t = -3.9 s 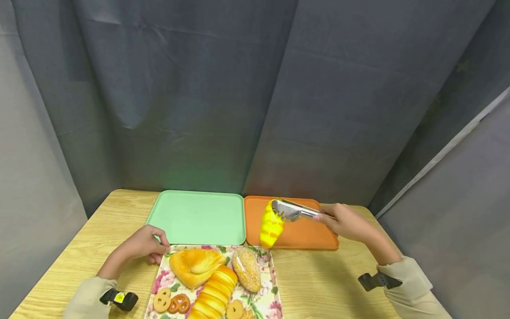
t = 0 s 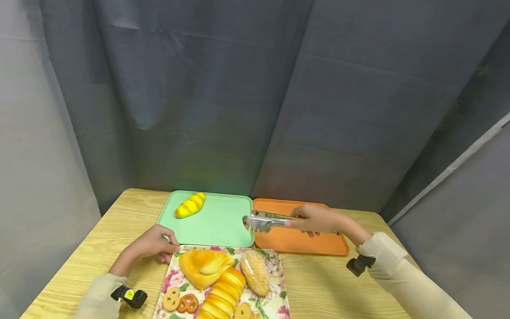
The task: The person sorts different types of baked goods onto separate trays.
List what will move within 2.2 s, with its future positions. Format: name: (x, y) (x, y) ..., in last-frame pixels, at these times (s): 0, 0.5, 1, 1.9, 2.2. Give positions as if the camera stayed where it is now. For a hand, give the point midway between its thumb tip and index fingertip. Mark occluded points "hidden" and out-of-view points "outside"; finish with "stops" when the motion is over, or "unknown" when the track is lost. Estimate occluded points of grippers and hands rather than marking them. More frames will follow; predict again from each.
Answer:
metal tongs: (284, 222) (292, 249) (291, 254) (291, 238) (285, 216)
oval seeded bread roll: (255, 273) (255, 273) (256, 273) (256, 253) (248, 220)
right hand: (294, 226) (304, 249) (304, 254) (306, 242) (301, 224)

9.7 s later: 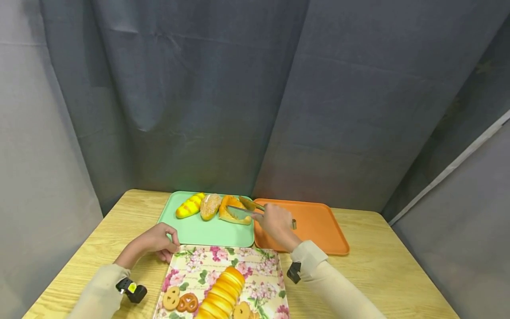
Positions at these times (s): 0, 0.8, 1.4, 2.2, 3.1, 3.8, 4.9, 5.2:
metal tongs: (257, 213) (260, 208) (250, 232) (246, 266) (241, 264) (246, 255) (248, 216) (245, 218)
long ridged bread loaf: (222, 296) (222, 296) (222, 296) (222, 296) (220, 297) (222, 288) (220, 225) (219, 227)
right hand: (267, 217) (265, 206) (263, 232) (259, 259) (250, 258) (259, 247) (261, 211) (256, 213)

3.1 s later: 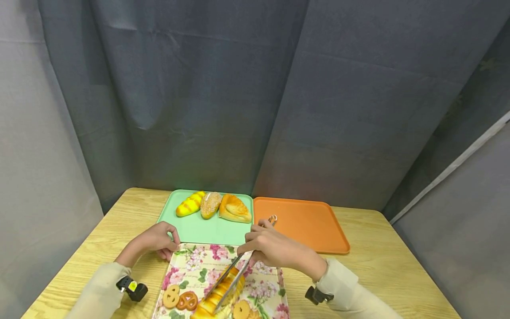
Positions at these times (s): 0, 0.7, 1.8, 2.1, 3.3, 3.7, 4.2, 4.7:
metal tongs: (241, 263) (246, 255) (248, 215) (245, 217) (241, 221) (242, 220) (238, 228) (227, 262)
long ridged bread loaf: (220, 295) (222, 286) (220, 224) (219, 226) (215, 229) stops
right hand: (250, 257) (259, 246) (261, 210) (257, 212) (253, 218) (251, 218) (247, 227) (242, 258)

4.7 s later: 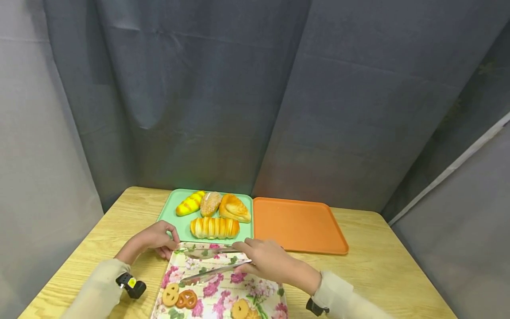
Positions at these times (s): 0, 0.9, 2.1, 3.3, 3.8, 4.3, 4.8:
metal tongs: (226, 261) (218, 284) (231, 266) (288, 204) (285, 206) (284, 208) (278, 210)
small brown pretzel: (186, 299) (186, 299) (203, 280) (265, 196) (263, 205) stops
right hand: (241, 256) (233, 278) (249, 266) (297, 205) (293, 209) (293, 209) (285, 212)

